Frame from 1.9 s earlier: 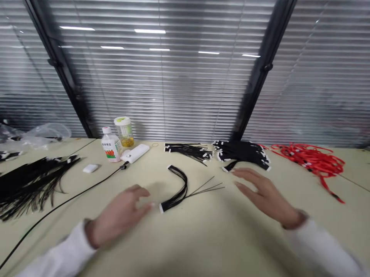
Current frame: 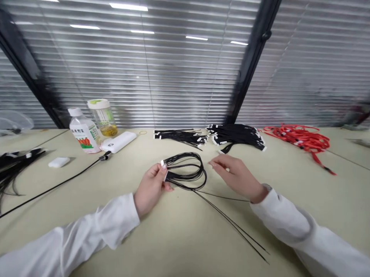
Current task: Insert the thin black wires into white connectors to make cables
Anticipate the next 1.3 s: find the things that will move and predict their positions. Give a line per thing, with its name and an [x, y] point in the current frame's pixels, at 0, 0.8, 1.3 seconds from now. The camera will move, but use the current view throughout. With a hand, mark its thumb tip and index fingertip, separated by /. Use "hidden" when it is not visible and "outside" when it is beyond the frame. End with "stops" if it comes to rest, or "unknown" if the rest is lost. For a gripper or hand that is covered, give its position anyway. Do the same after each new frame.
left hand: [170, 164]/[168, 173] [173, 171]/[172, 179] [172, 169]/[170, 179]
right hand: [211, 164]/[208, 169] [208, 184]/[211, 192] [234, 166]/[231, 161]

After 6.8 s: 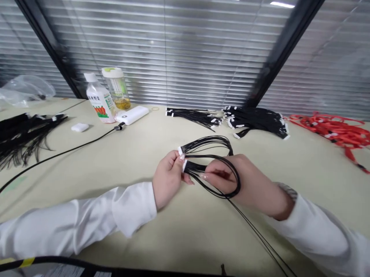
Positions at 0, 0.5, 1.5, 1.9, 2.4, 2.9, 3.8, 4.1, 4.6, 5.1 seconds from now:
black multi-wire cable with white connectors: [220, 165] [219, 161] [218, 163] [218, 168] [217, 171] [219, 175] [217, 186] stops
left hand: [187, 154]/[187, 163] [186, 153]/[188, 162] [189, 152]/[188, 159] [191, 153]/[189, 163] [188, 153]/[189, 162] [188, 154]/[190, 165] [192, 158]/[192, 170] [193, 159]/[193, 171] stops
right hand: [206, 177]/[216, 186] [203, 169]/[209, 177] [202, 170]/[204, 177] [209, 173]/[206, 183] [241, 146]/[239, 134] [251, 138]/[255, 133] [214, 163]/[216, 171] [212, 165]/[214, 174] stops

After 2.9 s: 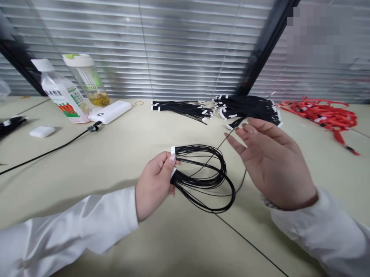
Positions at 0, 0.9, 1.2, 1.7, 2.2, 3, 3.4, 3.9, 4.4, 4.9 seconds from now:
black multi-wire cable with white connectors: [213, 177] [211, 191] [211, 193] [211, 193] [210, 195] [209, 189] [200, 158] [201, 158] [211, 190] [216, 200]
left hand: [175, 155]/[178, 167] [180, 159]/[181, 173] [181, 160]/[182, 174] [183, 161]/[182, 175] [183, 162]/[183, 175] [181, 159]/[179, 173] [161, 145]/[167, 154] [163, 146]/[170, 155] [178, 156]/[179, 170] [183, 162]/[181, 180]
right hand: [247, 130]/[252, 124] [205, 163]/[209, 173] [204, 165]/[206, 176] [203, 165]/[205, 175] [204, 165]/[204, 173] [202, 162]/[204, 168] [216, 174]/[220, 183] [250, 138]/[251, 121] [215, 164]/[213, 172] [216, 173]/[215, 182]

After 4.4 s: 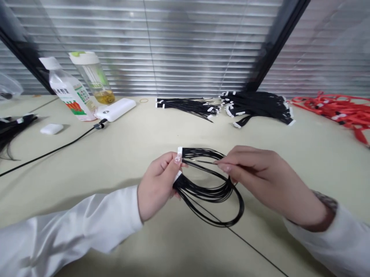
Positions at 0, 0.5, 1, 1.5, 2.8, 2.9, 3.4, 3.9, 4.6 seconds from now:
black multi-wire cable with white connectors: [219, 191] [223, 202] [222, 201] [221, 201] [197, 150] [197, 150] [200, 155] [201, 157] [216, 198]
left hand: [184, 155]/[185, 169] [189, 161]/[187, 180] [190, 163]/[185, 183] [190, 163]/[186, 181] [164, 139]/[167, 146] [163, 140]/[167, 146] [167, 139]/[170, 148] [167, 140]/[171, 150] [190, 165]/[185, 181]
right hand: [222, 164]/[220, 173] [224, 174]/[222, 182] [223, 174]/[220, 183] [222, 175]/[218, 181] [223, 179]/[223, 179] [222, 181]/[220, 182] [218, 178]/[215, 169] [235, 173]/[230, 170] [217, 172]/[215, 179]

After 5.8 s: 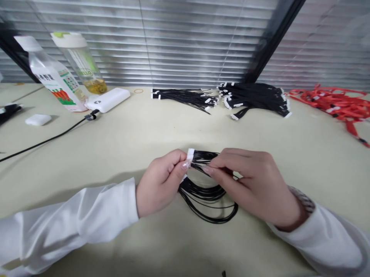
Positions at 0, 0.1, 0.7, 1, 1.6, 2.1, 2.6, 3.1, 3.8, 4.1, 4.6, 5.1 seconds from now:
black multi-wire cable with white connectors: [213, 193] [213, 193] [213, 195] [214, 196] [215, 201] [218, 203] [219, 204] [217, 207] [217, 203] [215, 206] [219, 197] [187, 142]
left hand: [190, 161]/[183, 177] [191, 161]/[184, 177] [191, 164]/[184, 179] [192, 162]/[185, 179] [194, 162]/[185, 179] [195, 161]/[187, 178] [195, 164]/[188, 181] [195, 165]/[187, 183] [193, 164]/[188, 181] [193, 167]/[187, 185] [183, 155]/[184, 163] [142, 105]/[139, 104]
right hand: [211, 167]/[209, 175] [210, 166]/[209, 176] [210, 168]/[209, 176] [213, 168]/[209, 175] [207, 169]/[207, 177] [211, 169]/[210, 177] [209, 172]/[209, 178] [204, 171]/[206, 179] [204, 168]/[210, 175] [204, 168]/[211, 179] [210, 167]/[207, 140] [235, 156]/[227, 159]

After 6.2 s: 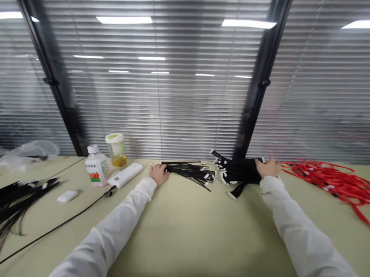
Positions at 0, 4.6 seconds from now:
left hand: [169, 172]/[167, 167] [182, 172]/[183, 170]
right hand: [260, 155]/[266, 153] [219, 205]/[215, 197]

